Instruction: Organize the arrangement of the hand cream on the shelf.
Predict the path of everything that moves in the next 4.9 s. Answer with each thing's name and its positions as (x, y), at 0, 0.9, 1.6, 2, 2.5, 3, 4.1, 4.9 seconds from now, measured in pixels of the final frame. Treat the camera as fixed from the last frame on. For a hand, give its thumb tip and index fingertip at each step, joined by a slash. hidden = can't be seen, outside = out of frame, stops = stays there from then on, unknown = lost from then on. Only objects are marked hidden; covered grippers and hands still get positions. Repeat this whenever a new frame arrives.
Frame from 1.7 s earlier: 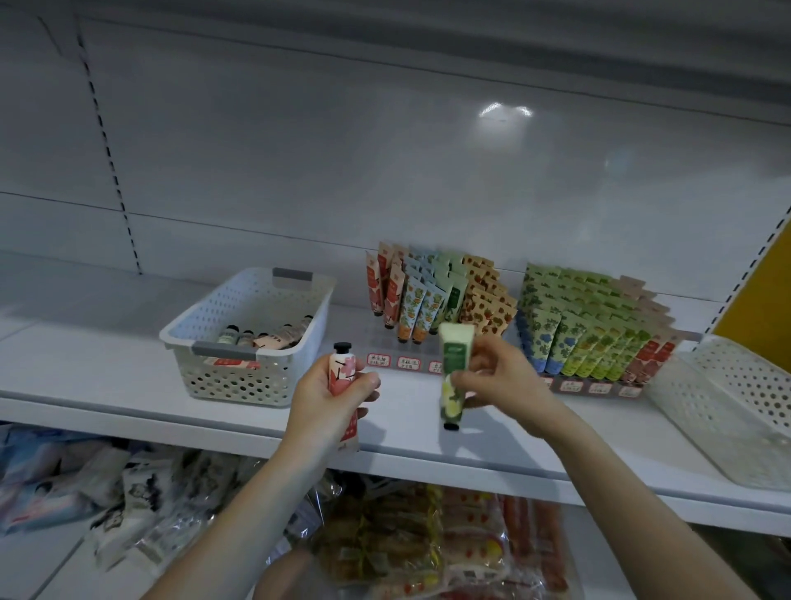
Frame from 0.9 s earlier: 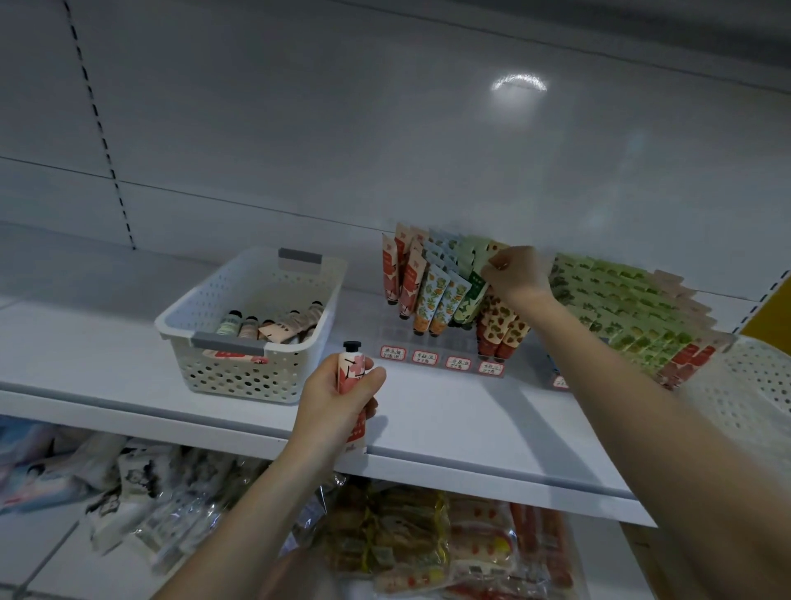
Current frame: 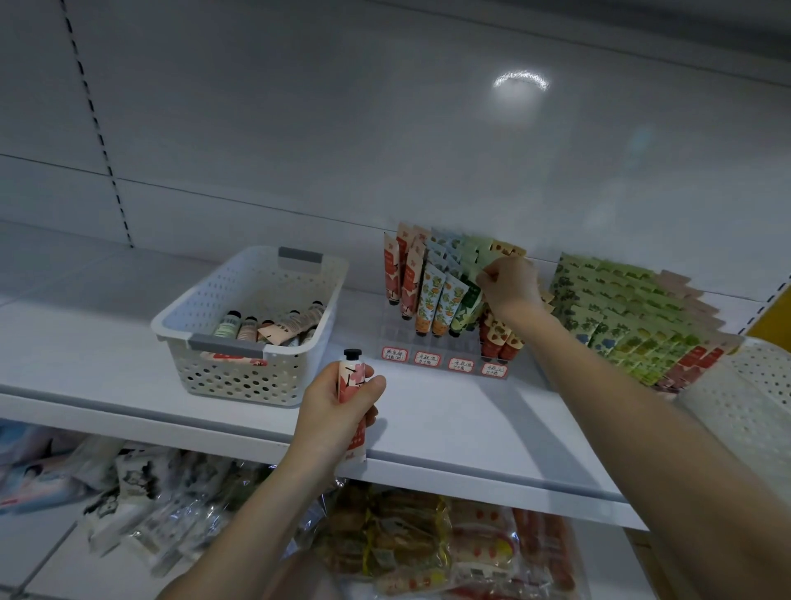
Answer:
pink hand cream tube: (352, 401) (355, 403) (361, 403) (366, 398) (407, 363) (447, 355) (398, 274) (394, 279)
left hand: (382, 372)/(377, 373) (382, 376)/(377, 375) (383, 359)/(385, 376) (381, 343)/(393, 355) (389, 338)/(388, 331) (418, 370)/(409, 357) (379, 387)/(376, 368) (378, 389)/(376, 371)
right hand: (489, 269)/(486, 293) (478, 280)/(482, 294) (477, 281)/(479, 292) (504, 256)/(497, 270) (513, 297)/(503, 310) (488, 350)/(477, 351) (429, 240)/(419, 248) (409, 250)/(407, 254)

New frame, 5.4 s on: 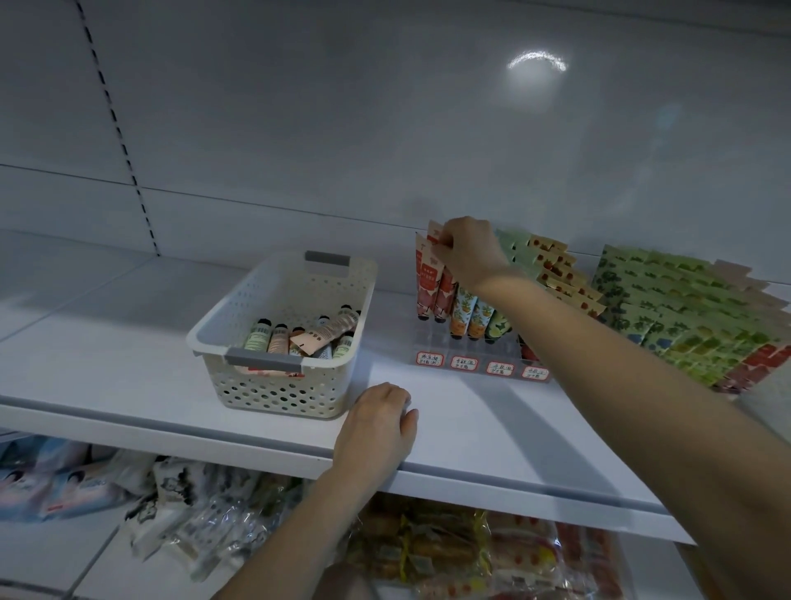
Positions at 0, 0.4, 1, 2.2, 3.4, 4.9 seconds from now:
pink hand cream tube: (324, 333) (324, 333) (324, 333) hidden (420, 335) (450, 295)
pink hand cream tube: (278, 340) (278, 340) hidden hidden (347, 385) (389, 378)
green hand cream tube: (257, 338) (257, 338) hidden hidden (327, 407) (369, 411)
left hand: (418, 397)/(415, 383) (368, 319)/(363, 335) (295, 345)/(279, 343) (293, 353)/(286, 345) (394, 357)/(374, 346) (411, 370)/(399, 359)
right hand: (443, 241)/(446, 254) (415, 231)/(411, 237) (335, 305)/(336, 309) (329, 291)/(325, 297) (457, 327)/(443, 296) (479, 268)/(472, 286)

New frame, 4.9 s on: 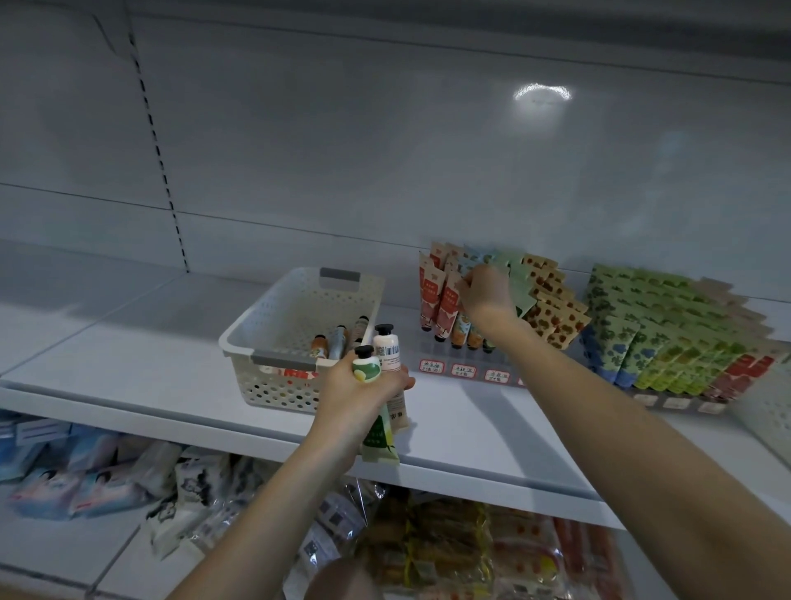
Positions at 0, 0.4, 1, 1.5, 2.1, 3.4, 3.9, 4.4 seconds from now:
pink hand cream tube: (391, 374) (393, 376) (393, 378) (393, 380) (395, 378) (428, 352) (446, 397) (444, 285)
green hand cream tube: (373, 406) (376, 407) (376, 409) (375, 410) (378, 407) (355, 415) (384, 393) (386, 422)
left hand: (410, 369)/(400, 360) (414, 375)/(402, 362) (412, 380)/(404, 370) (411, 380)/(400, 368) (414, 374)/(401, 363) (394, 359)/(384, 348) (436, 366)/(427, 363) (397, 373)/(400, 373)
right hand: (475, 283)/(468, 299) (475, 284)/(468, 296) (479, 286)/(469, 301) (476, 295)/(468, 305) (466, 287)/(467, 298) (487, 354)/(482, 335) (435, 365)/(431, 357) (465, 256)/(462, 263)

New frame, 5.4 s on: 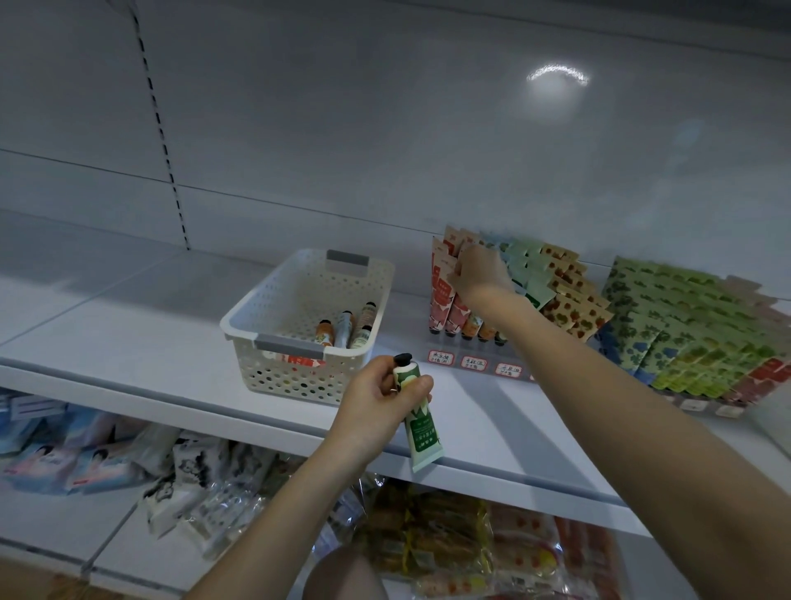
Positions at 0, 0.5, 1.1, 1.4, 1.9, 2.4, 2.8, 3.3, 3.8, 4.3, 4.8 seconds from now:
pink hand cream tube: (459, 314) (459, 314) (459, 314) (459, 314) (459, 314) (459, 314) (459, 314) (459, 314) (459, 314) (459, 314) (447, 375)
green hand cream tube: (418, 413) (417, 404) (451, 353) (518, 383) (583, 316) (588, 310) (561, 303) (530, 314) (529, 316) (530, 314) (537, 313)
left hand: (427, 378)/(421, 370) (432, 370)/(426, 364) (436, 350)/(425, 336) (498, 392)/(487, 384) (465, 403)/(446, 412) (529, 284)/(549, 273) (530, 287)/(533, 283) (522, 292)/(528, 281) (519, 294)/(533, 277) (510, 286)/(522, 270) (461, 409)/(430, 377)
right hand: (467, 271)/(461, 281) (454, 272)/(462, 280) (511, 323)/(493, 345) (564, 382)/(555, 383) (626, 287)/(619, 311) (624, 283)/(620, 298) (600, 281)/(595, 308) (556, 285)/(554, 307) (549, 284)/(551, 304) (556, 279)/(562, 296) (512, 348)/(506, 354)

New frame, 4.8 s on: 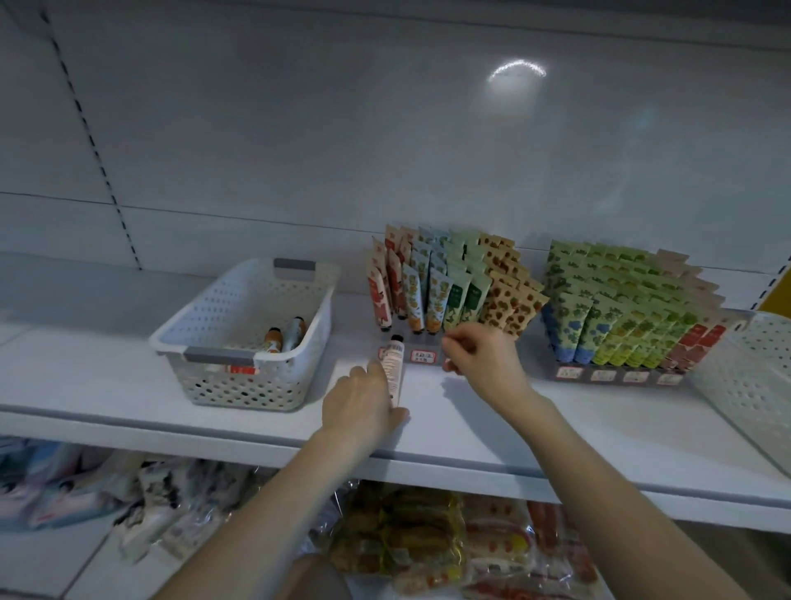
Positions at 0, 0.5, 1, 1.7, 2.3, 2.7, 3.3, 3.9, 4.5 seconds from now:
pink hand cream tube: (392, 370) (385, 379) (389, 358) (398, 318) (391, 281) (390, 293) stops
left hand: (405, 402)/(375, 373) (386, 398)/(366, 396) (383, 361)/(377, 382) (396, 350)/(389, 330) (386, 338)/(375, 302) (387, 328)/(377, 287) (391, 309)/(378, 291) (386, 305)/(386, 278) (382, 308)/(381, 283)
right hand: (447, 337)/(443, 344) (424, 374)/(409, 352) (409, 377)/(398, 353) (432, 285)/(428, 294) (421, 249)/(412, 265) (421, 263)/(415, 277) (414, 265)/(418, 278) (413, 265)/(419, 281) (404, 270)/(417, 293)

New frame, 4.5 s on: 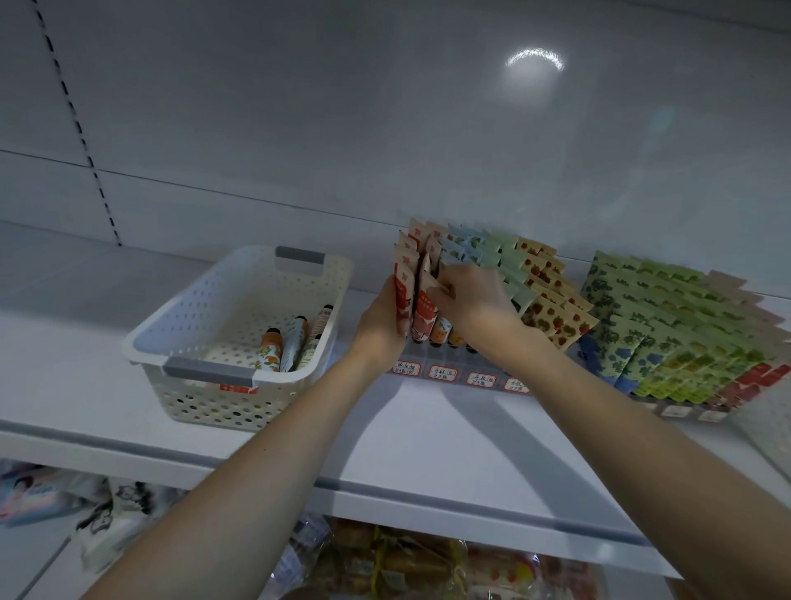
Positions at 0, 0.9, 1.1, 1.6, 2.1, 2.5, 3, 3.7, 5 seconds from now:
pink hand cream tube: (425, 309) (425, 313) (425, 313) (425, 313) (425, 313) (402, 428) (428, 376) (425, 307) (427, 308)
left hand: (401, 316)/(401, 286) (401, 311)/(406, 279) (403, 310)/(404, 287) (404, 315)/(403, 280) (403, 312)/(407, 280) (403, 314)/(400, 278) (408, 313)/(404, 281) (399, 316)/(402, 287) (410, 289)/(408, 297)
right hand: (435, 275)/(451, 305) (410, 242)/(429, 254) (420, 249)/(429, 254) (436, 241)/(432, 246) (440, 251)/(436, 263) (415, 422)/(380, 415) (425, 373)/(423, 369) (447, 277)/(436, 290) (449, 268)/(446, 277)

